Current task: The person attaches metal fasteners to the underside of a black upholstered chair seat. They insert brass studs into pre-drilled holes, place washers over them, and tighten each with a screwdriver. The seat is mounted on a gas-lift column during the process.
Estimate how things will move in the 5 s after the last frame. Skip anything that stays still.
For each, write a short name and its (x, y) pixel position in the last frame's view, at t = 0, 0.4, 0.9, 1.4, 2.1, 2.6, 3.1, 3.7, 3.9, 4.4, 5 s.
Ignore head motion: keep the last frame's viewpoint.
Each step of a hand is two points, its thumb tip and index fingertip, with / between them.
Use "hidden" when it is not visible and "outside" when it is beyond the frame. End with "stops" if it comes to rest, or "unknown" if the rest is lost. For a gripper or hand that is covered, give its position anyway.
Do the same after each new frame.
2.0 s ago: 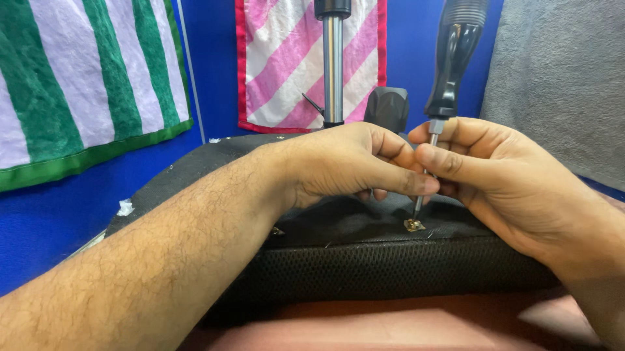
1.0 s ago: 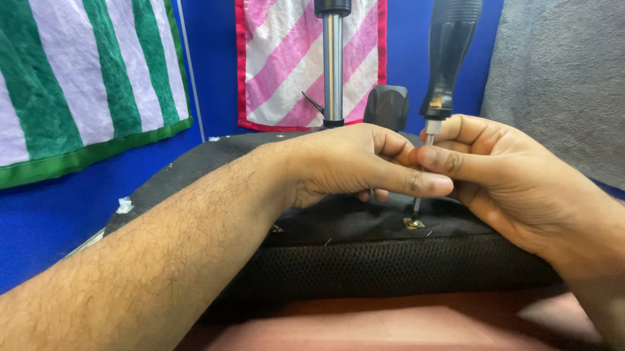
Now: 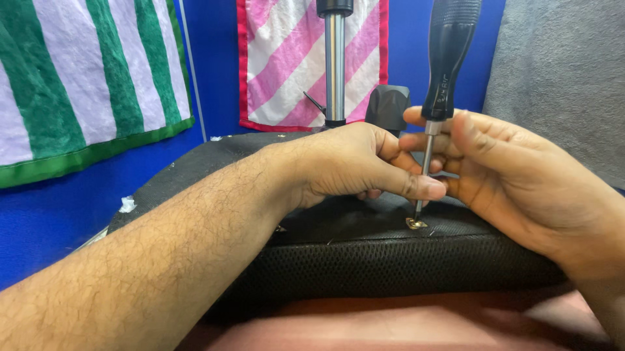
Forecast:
black-handled screwdriver: (438, 98) (422, 94) (427, 97) (438, 100) (426, 97) (443, 103) (433, 105) (424, 106) (437, 105) (530, 121) (543, 193)
left hand: (437, 196)/(417, 191) (438, 193)/(415, 195) (439, 193)/(420, 198) (435, 194)/(421, 202) (429, 195)/(418, 202) (432, 193)/(423, 206) (420, 194)/(420, 205) (424, 195)/(423, 205) (431, 197)/(429, 209) (202, 107)/(183, 113) (197, 155)/(196, 172)
right hand: (463, 115)/(410, 120) (438, 74)/(406, 81) (451, 80)/(403, 90) (457, 74)/(417, 80) outside outside/(492, 20) outside/(446, 21) outside/(424, 47) outside/(417, 56) (521, 119)/(520, 130) (542, 206)/(556, 204)

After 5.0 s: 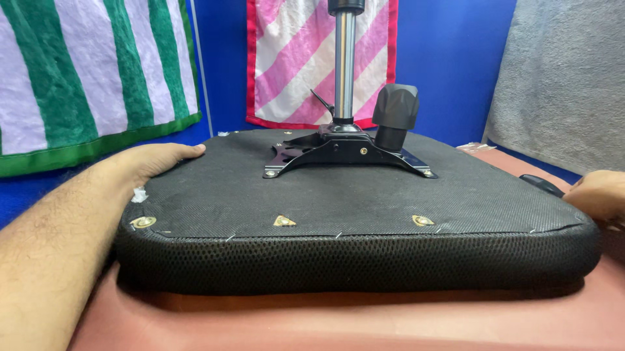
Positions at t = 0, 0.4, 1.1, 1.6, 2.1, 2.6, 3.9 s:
black-handled screwdriver: (555, 191) hidden hidden (570, 190) stops
left hand: (204, 148)/(203, 165) (202, 145)/(205, 161) (206, 164)/(200, 181) (254, 138)/(227, 145) (241, 150)/(215, 158) (252, 144)/(226, 154) (250, 152)/(238, 172)
right hand: (552, 204)/(567, 203) (507, 164)/(531, 154) (507, 180)/(529, 178) (471, 243)/(446, 202) (494, 199)/(466, 181) (484, 253)/(430, 212) (403, 341)/(369, 235)

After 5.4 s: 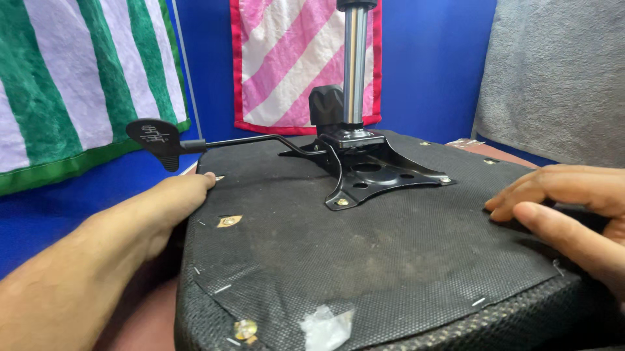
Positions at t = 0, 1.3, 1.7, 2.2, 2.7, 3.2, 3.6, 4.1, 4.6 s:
black chair seat with gas-lift column: (356, 209) (353, 208) (356, 208) (341, 211) (327, 213) (340, 209) (339, 210) (346, 202) (347, 202)
left hand: (198, 177)/(201, 190) (191, 173)/(168, 187) (182, 190)/(163, 201) (163, 194)/(153, 204) (143, 197)/(142, 208) (168, 197)/(131, 209) (177, 210)/(161, 197) (250, 188)/(212, 148) (300, 183)/(273, 128)
right hand: (512, 205)/(498, 211) (491, 218)/(508, 211) (522, 250)/(543, 222) (527, 194)/(520, 186) (496, 215)/(496, 209) (535, 198)/(523, 201) (514, 195)/(508, 190) (512, 160)/(520, 127) (439, 182)/(456, 135)

